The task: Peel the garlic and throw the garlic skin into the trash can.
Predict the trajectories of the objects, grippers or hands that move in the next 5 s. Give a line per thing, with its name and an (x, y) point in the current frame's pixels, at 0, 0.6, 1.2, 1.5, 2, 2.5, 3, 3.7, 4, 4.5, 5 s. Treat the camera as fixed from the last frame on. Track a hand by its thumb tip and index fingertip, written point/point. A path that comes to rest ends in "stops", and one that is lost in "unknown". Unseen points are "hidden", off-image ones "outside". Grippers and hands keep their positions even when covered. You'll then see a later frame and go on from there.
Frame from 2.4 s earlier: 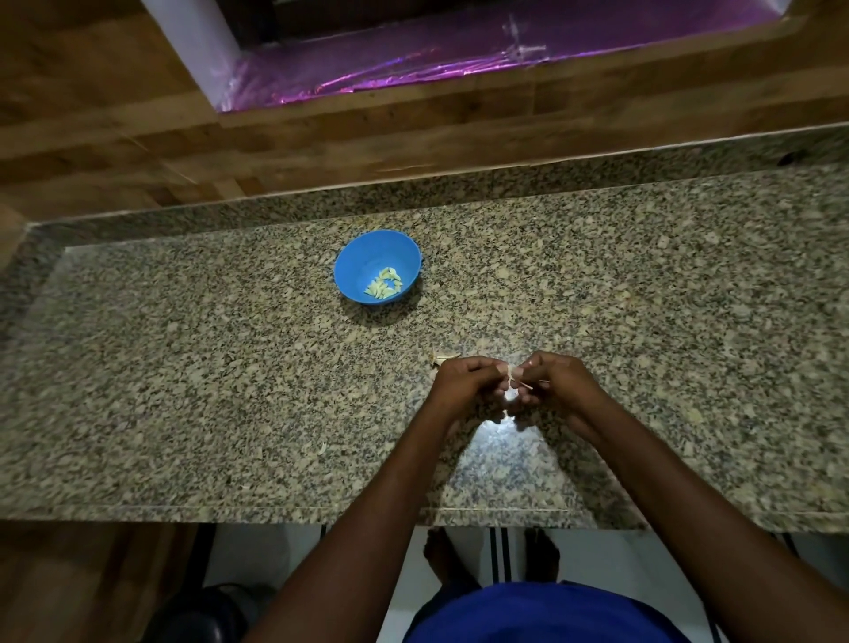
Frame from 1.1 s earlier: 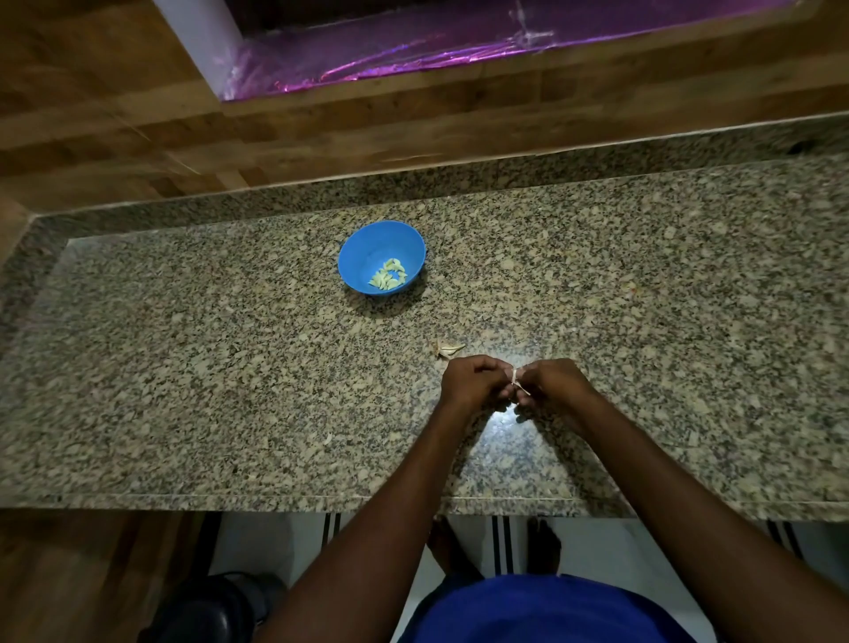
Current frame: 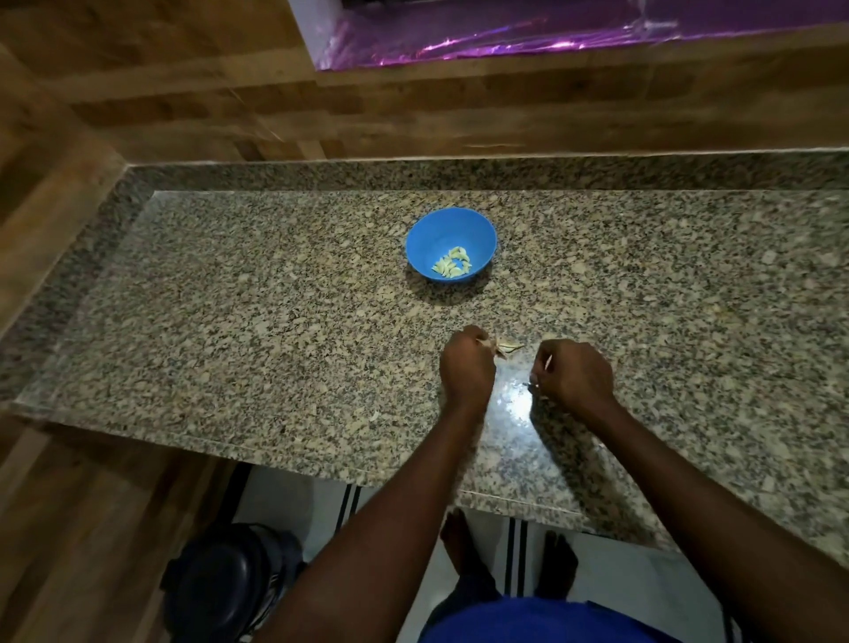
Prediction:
garlic bulb with stem: (501, 349) (513, 343) (512, 342) (512, 342) (510, 338) (492, 332) stops
garlic clove: hidden hidden hidden hidden hidden hidden (544, 360) (551, 348) (569, 357) stops
papery garlic skins: (533, 386) hidden hidden hidden hidden hidden (572, 404) stops
left hand: (482, 345)/(487, 338) (510, 348)/(506, 349) (508, 353)/(507, 348) (508, 347)/(506, 343) (504, 347)/(507, 341) (486, 331)/(493, 324) (540, 361)/(544, 356) (550, 353)/(554, 348) (567, 359)/(567, 354) (535, 378)/(531, 352) (534, 362)/(532, 345)
right hand: (540, 372)/(541, 375) (517, 348)/(518, 351) (520, 353)/(522, 349) (522, 351)/(519, 354) (521, 353)/(523, 348) (549, 356)/(548, 353) (585, 389)/(581, 396) (574, 379)/(570, 371) (579, 361)/(582, 361) (580, 365)/(579, 365) (563, 361)/(563, 358)

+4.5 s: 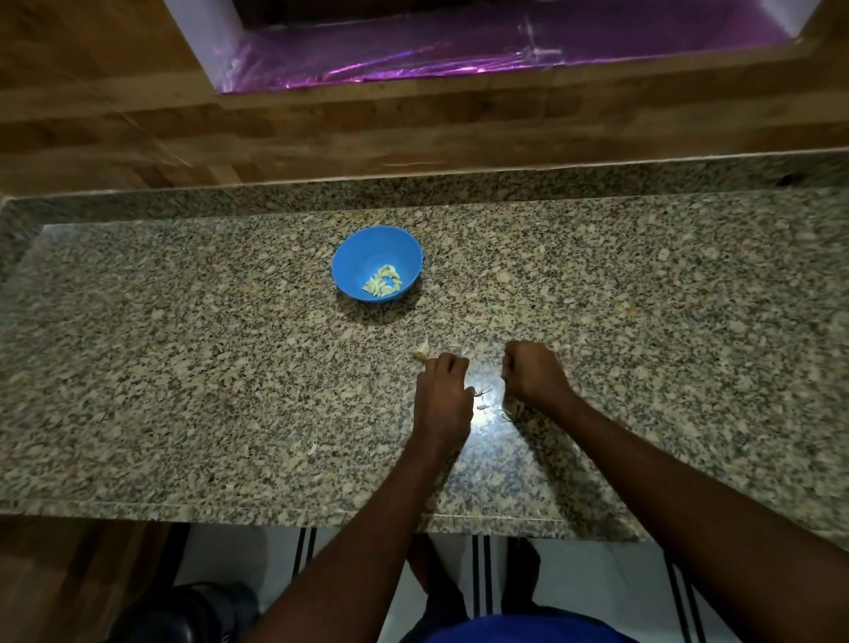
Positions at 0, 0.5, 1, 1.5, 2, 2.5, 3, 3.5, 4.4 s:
garlic clove: (501, 364) (503, 363) (505, 362) (512, 370) (501, 374) stops
left hand: (471, 389)/(466, 363) (468, 373)/(465, 356) (499, 363)/(501, 361) (503, 368)/(505, 365) (495, 377)/(494, 373) (491, 385)/(495, 378) (501, 382)/(501, 378) (504, 387)/(501, 390) (497, 385)/(501, 385)
right hand: (512, 372)/(511, 372) (496, 369)/(496, 366) (514, 371)/(518, 369) (524, 382)/(516, 382) (510, 379)/(510, 382) (512, 380)/(511, 382) (510, 365)/(510, 382) (515, 368)/(515, 372) (522, 386)/(521, 391)

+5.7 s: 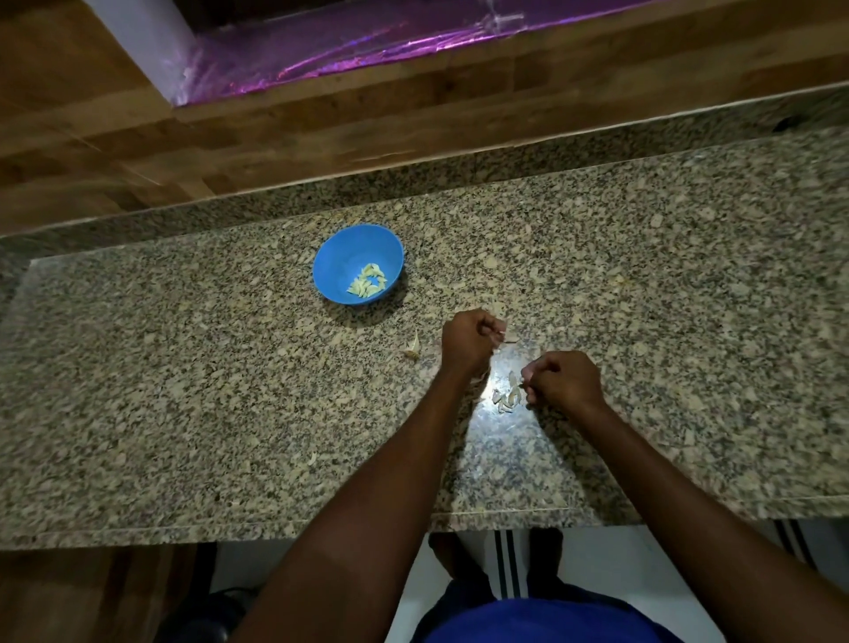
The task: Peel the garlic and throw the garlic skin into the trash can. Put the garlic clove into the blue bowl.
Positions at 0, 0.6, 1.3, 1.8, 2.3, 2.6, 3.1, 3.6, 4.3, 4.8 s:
papery garlic skins: (508, 395) (507, 399) (494, 395) (497, 400) (414, 458) (248, 580) outside outside hidden hidden
left hand: (485, 341)/(497, 335) (489, 415)/(498, 372) (482, 391)/(462, 356) (487, 405)/(495, 404) (414, 464)/(407, 458) (241, 599)/(236, 586) outside outside outside outside
right hand: (534, 379)/(527, 383) (519, 399)/(522, 381) (503, 412)/(510, 400) (505, 404)/(502, 410) (417, 463)/(413, 459) (246, 598)/(249, 584) outside outside outside/(204, 638) outside

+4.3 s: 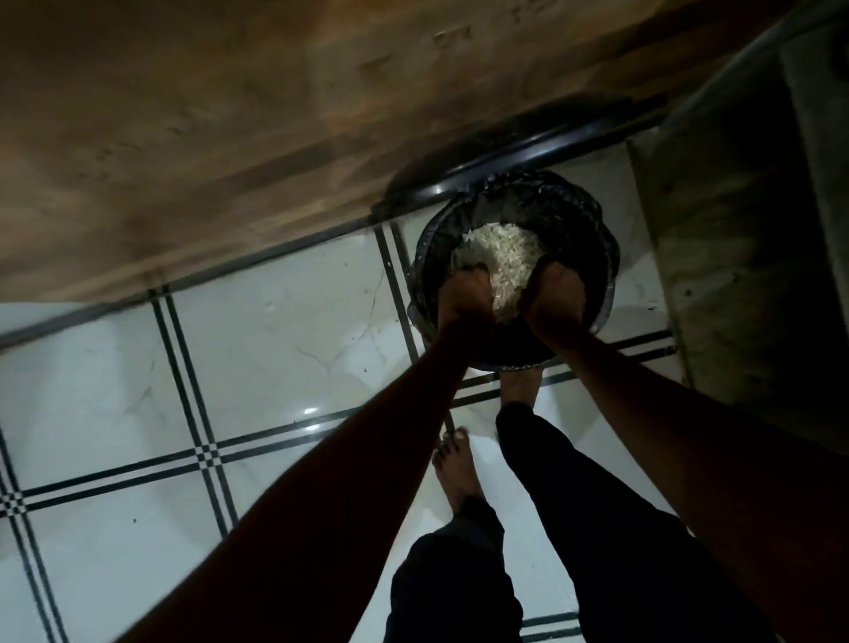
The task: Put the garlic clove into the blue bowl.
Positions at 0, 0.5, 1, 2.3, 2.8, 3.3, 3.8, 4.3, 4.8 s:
left hand: (481, 275)/(474, 275) (509, 288)/(499, 294) unknown
right hand: (527, 286)/(544, 268) (540, 288)/(542, 290) unknown

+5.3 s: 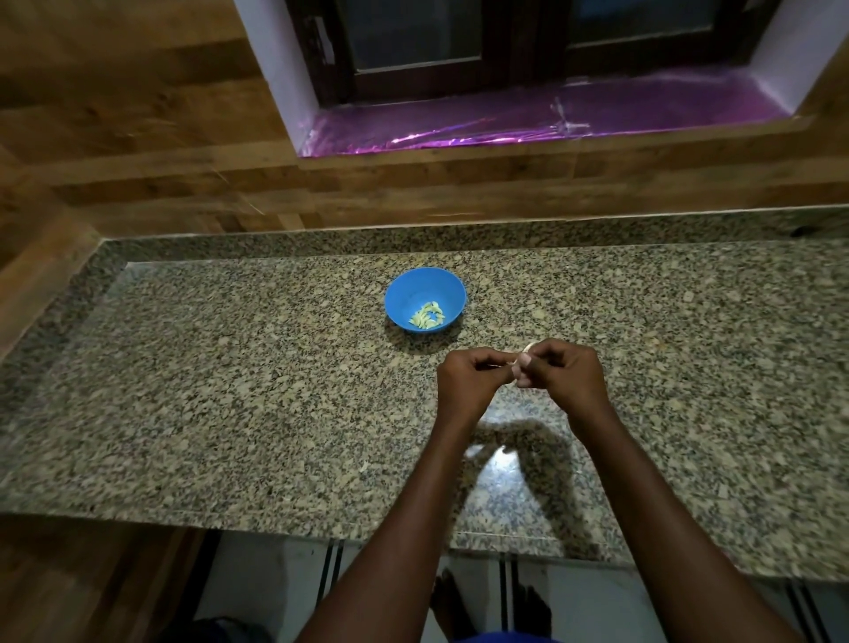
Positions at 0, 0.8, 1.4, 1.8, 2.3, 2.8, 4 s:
garlic bulb with stem: (519, 365) (485, 384) (488, 390) (488, 390) hidden hidden hidden
garlic clove: hidden (522, 386) (525, 393) (527, 397) (530, 403) (541, 397) (546, 392)
left hand: (521, 368)/(517, 359) (485, 390)/(480, 377) (468, 427)/(466, 397) (480, 427)/(484, 415) (523, 401)/(525, 397) (529, 398)/(530, 394) (539, 397)/(539, 392)
right hand: (522, 359)/(523, 365) (528, 402)/(530, 398) (533, 408)/(535, 412) (523, 407)/(525, 411) (536, 403)/(538, 406) (550, 397)/(550, 403) (554, 398)/(553, 403)

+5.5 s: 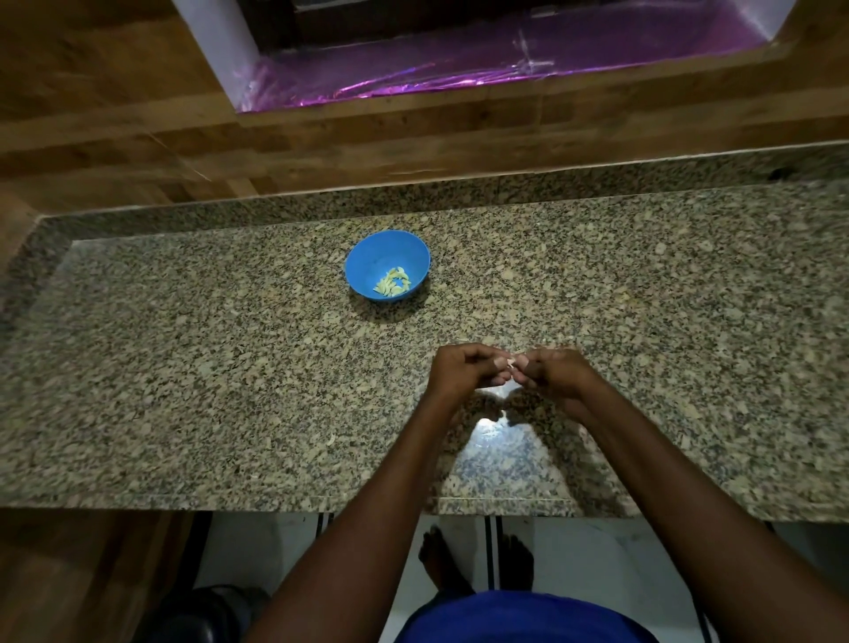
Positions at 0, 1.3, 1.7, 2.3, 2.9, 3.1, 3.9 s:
left hand: (502, 366)/(504, 363) (511, 356)/(508, 349) (502, 357)/(501, 351) (505, 357)/(502, 357) (508, 341)/(502, 360) (504, 337)/(502, 358) (477, 363)/(479, 368)
right hand: (516, 365)/(518, 365) (517, 352)/(513, 362) (517, 348)/(516, 358) (515, 360)/(518, 365) (515, 367)/(518, 373) (515, 365)/(519, 363) (526, 379)/(526, 378)

